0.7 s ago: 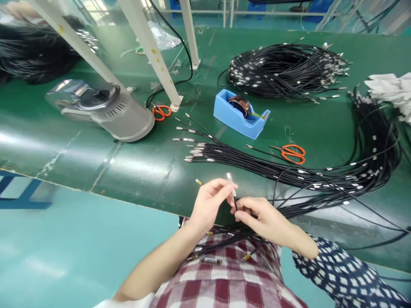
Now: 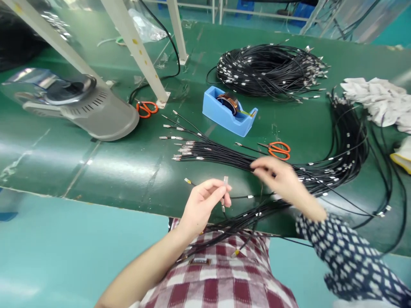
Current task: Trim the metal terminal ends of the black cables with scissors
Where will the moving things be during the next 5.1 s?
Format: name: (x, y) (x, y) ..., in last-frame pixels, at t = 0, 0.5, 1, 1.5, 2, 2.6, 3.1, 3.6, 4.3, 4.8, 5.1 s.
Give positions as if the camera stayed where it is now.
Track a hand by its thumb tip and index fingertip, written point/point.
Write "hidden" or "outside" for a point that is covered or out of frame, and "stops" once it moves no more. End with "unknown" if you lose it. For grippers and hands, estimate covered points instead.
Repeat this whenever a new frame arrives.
orange-handled scissors: (276, 150) (286, 143) (290, 206) (286, 213) (284, 218) (286, 220) (283, 223) (290, 202) (280, 191) (274, 203) (271, 190)
black cable with metal terminal: (224, 198) (245, 193) (257, 208) (254, 213) (255, 217) (254, 219) (253, 222) (256, 219) (250, 203) (252, 205) (249, 202)
left hand: (227, 187)/(229, 190) (246, 195)/(250, 193) (254, 209)/(257, 210) (255, 214)/(259, 216) (255, 218)/(260, 219) (253, 219)/(257, 221) (253, 222)/(257, 223) (252, 218)/(257, 219) (246, 207)/(253, 199) (246, 204)/(251, 209) (246, 203)/(248, 204)
right hand: (257, 170)/(252, 167) (287, 150)/(282, 143) (282, 227)/(293, 206) (284, 214)/(298, 216) (282, 220)/(300, 221) (286, 224)/(303, 223) (284, 224)/(302, 226) (278, 210)/(286, 216) (255, 207)/(265, 199) (254, 210)/(264, 205) (254, 204)/(263, 198)

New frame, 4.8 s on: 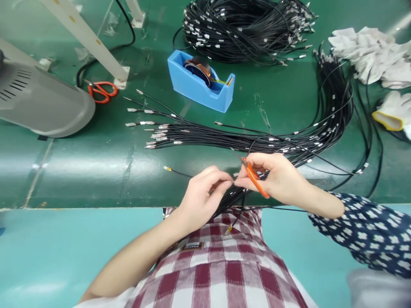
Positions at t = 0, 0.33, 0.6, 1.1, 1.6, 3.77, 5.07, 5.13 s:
orange-handled scissors: (254, 176) (250, 163) (258, 176) (260, 184) (260, 186) (259, 190) hidden hidden
black cable with metal terminal: (232, 181) (230, 179) (230, 183) (226, 184) (226, 187) (226, 190) stops
left hand: (228, 181)/(233, 185) (229, 180)/(231, 181) (232, 183)/(233, 186) (232, 187)/(232, 187) (234, 189)/(233, 189) (234, 193)/(233, 194) stops
right hand: (235, 186)/(246, 180) (234, 180)/(245, 173) (250, 191)/(271, 179) (257, 185)/(272, 185) (258, 195)/(278, 189) (257, 192)/(277, 193) unknown

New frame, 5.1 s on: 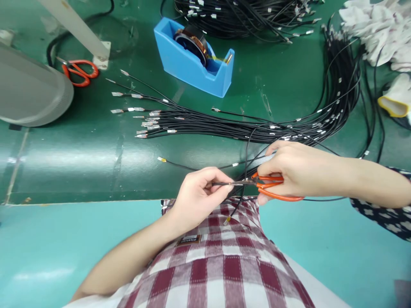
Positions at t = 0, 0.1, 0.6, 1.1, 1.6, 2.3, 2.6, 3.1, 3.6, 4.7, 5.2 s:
orange-handled scissors: hidden hidden (263, 182) (263, 181) (261, 184) (267, 104) (265, 107) (264, 107) (235, 147) (260, 169) (258, 173)
black cable with metal terminal: (226, 183) (226, 183) (227, 183) (227, 182) (227, 182) (193, 155) (196, 157) (198, 160) (217, 164) (228, 172) (227, 174)
left hand: (232, 185)/(231, 188) (233, 186)/(231, 188) (231, 185)/(232, 188) (230, 184)/(232, 186) (232, 185)/(232, 187) (197, 152)/(209, 162) (201, 157)/(212, 155) (204, 158)/(210, 152) (218, 167)/(223, 162) (225, 173)/(230, 174) (226, 175)/(230, 177)

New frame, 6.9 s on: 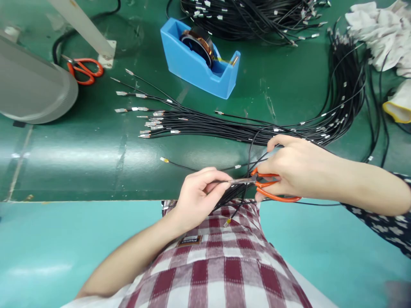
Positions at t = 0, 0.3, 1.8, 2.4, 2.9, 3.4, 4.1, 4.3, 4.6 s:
orange-handled scissors: (261, 181) (262, 183) (267, 112) (267, 105) (267, 105) (267, 105) (267, 111) (275, 102) (287, 97)
black cable with metal terminal: (229, 181) (229, 184) (207, 172) (204, 172) (206, 172) (205, 172) (210, 176) stops
left hand: (228, 182)/(232, 185) (229, 184)/(233, 187) (213, 172)/(216, 176) (211, 167)/(217, 173) (212, 164)/(216, 169) (212, 163)/(212, 173) (217, 168)/(222, 172) stops
right hand: (257, 184)/(276, 184) (260, 185)/(283, 188) (268, 107)/(269, 109) (201, 163)/(211, 165) (218, 155)/(215, 152) (219, 166)/(216, 169) (277, 112)/(270, 111) (280, 111)/(275, 104) (277, 106)/(284, 102)

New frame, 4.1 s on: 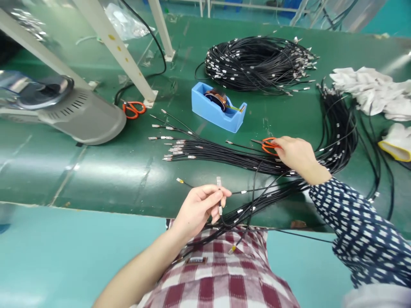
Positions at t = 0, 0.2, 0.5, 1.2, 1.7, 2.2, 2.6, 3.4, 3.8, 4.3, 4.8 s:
orange-handled scissors: (268, 145) (275, 138) (284, 136) (281, 157) (267, 204) (277, 227) (279, 230) (279, 230) (278, 232) (280, 233) (278, 220)
black cable with metal terminal: (220, 198) (220, 198) (220, 198) (229, 201) (243, 212) (248, 224) (249, 226) (249, 228) (249, 231) (248, 230) (246, 227)
left hand: (226, 192)/(230, 196) (227, 192)/(230, 195) (226, 192)/(229, 196) (232, 197)/(231, 205) (240, 212)/(244, 212) (243, 222)/(246, 222) (243, 224)/(246, 226) (244, 227)/(248, 227) (245, 229)/(249, 229) (244, 231)/(248, 230) (243, 227)/(243, 227)
right hand: (278, 146)/(271, 144) (280, 145)/(276, 139) (277, 142)/(283, 139) (264, 162)/(271, 164) (248, 217)/(257, 207) (269, 230)/(282, 229) (276, 224)/(289, 231) (275, 226)/(294, 232) (272, 229)/(295, 234) (276, 227)/(296, 233) (273, 222)/(294, 227)

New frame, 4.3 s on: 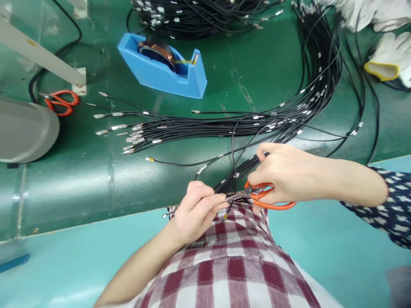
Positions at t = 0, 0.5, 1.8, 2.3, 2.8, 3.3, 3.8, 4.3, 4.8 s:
orange-handled scissors: (256, 193) (253, 181) (254, 198) (257, 203) (257, 209) (255, 196) (248, 205) (246, 217) (246, 219)
black cable with metal terminal: (227, 199) (225, 196) (225, 206) (226, 215) (228, 225) (226, 216) (225, 225) (228, 240) (228, 241)
left hand: (224, 201)/(227, 199) (222, 198)/(222, 197) (222, 208)/(225, 204) (223, 216)/(225, 211) (223, 224)/(227, 222) (221, 217)/(223, 213) (220, 223)/(220, 218) (223, 233)/(220, 231) (223, 234)/(221, 231)
right hand: (257, 187)/(276, 187) (253, 183)/(274, 182) (256, 195)/(274, 190) (260, 204)/(276, 193) (262, 209)/(275, 197) (256, 197)/(273, 189) (248, 228)/(261, 196) (244, 241)/(255, 204) (249, 246)/(256, 204)

